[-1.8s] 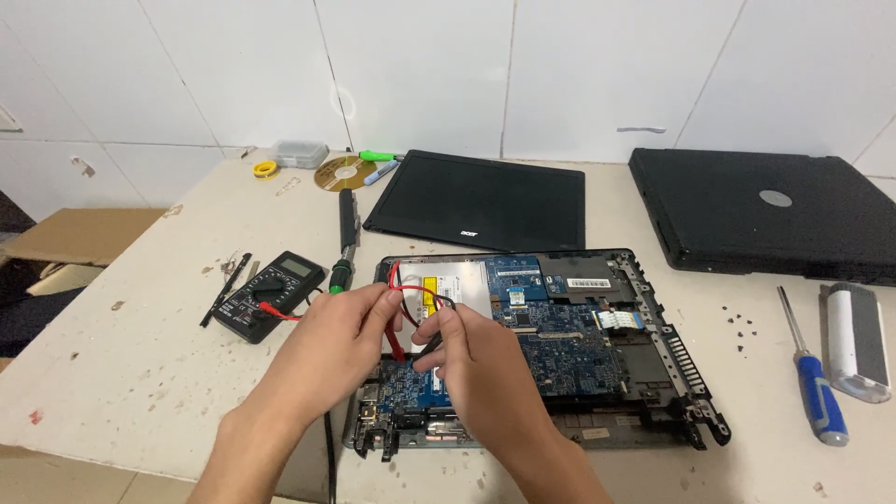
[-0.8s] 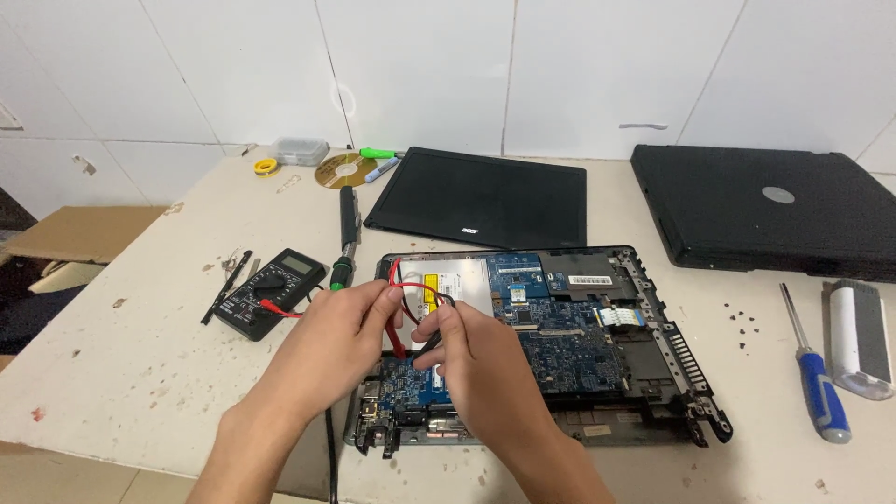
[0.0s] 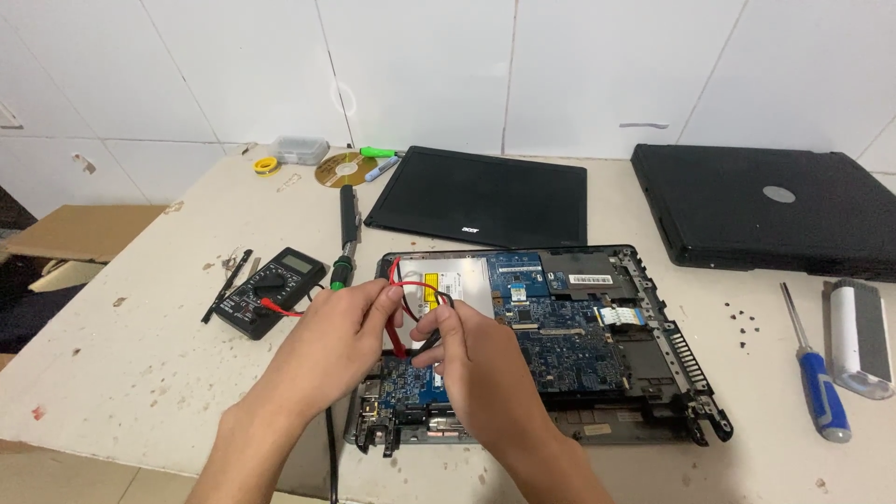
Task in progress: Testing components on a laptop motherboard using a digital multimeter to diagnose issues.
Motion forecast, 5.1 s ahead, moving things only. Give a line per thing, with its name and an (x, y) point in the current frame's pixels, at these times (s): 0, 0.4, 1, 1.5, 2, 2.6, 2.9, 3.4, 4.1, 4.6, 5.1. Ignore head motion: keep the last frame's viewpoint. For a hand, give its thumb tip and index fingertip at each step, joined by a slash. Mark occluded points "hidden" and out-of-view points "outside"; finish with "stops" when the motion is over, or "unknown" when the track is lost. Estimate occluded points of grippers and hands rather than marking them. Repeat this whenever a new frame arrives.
right hand: (442, 307)/(414, 338) (441, 308)/(414, 344) (415, 332)/(422, 375) (418, 314)/(414, 355) (432, 311)/(410, 345) stops

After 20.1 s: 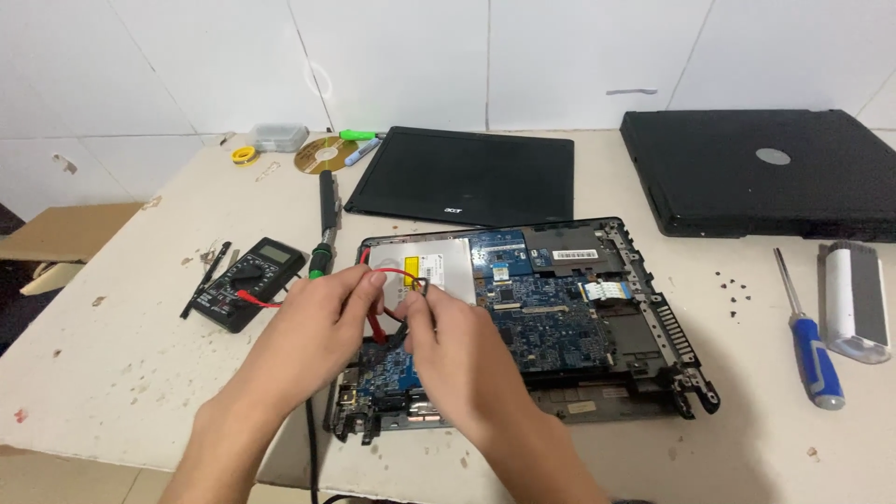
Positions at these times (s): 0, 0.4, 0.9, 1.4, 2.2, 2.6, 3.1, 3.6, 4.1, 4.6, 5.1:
red multimeter probe: (372, 319) (381, 316) (370, 320) (371, 316) (355, 318) (342, 319) (358, 318) (359, 320) (361, 315) (362, 323) (362, 324)
left hand: (380, 275)/(371, 319) (390, 266)/(386, 310) (370, 272)/(369, 315) (366, 253)/(369, 301) (358, 277)/(357, 320) (328, 276)/(347, 318) (359, 279)/(360, 324) (359, 279)/(362, 324) (360, 276)/(358, 319) (363, 283)/(360, 327) (364, 284)/(360, 329)
right hand: (409, 297)/(400, 328) (403, 287)/(407, 332) (383, 282)/(386, 333) (394, 283)/(395, 327) (406, 283)/(392, 318) (399, 277)/(384, 309) (397, 287)/(401, 307) (404, 285)/(407, 308) (391, 292)/(401, 320) (392, 298)/(394, 316) (391, 296)/(392, 317)

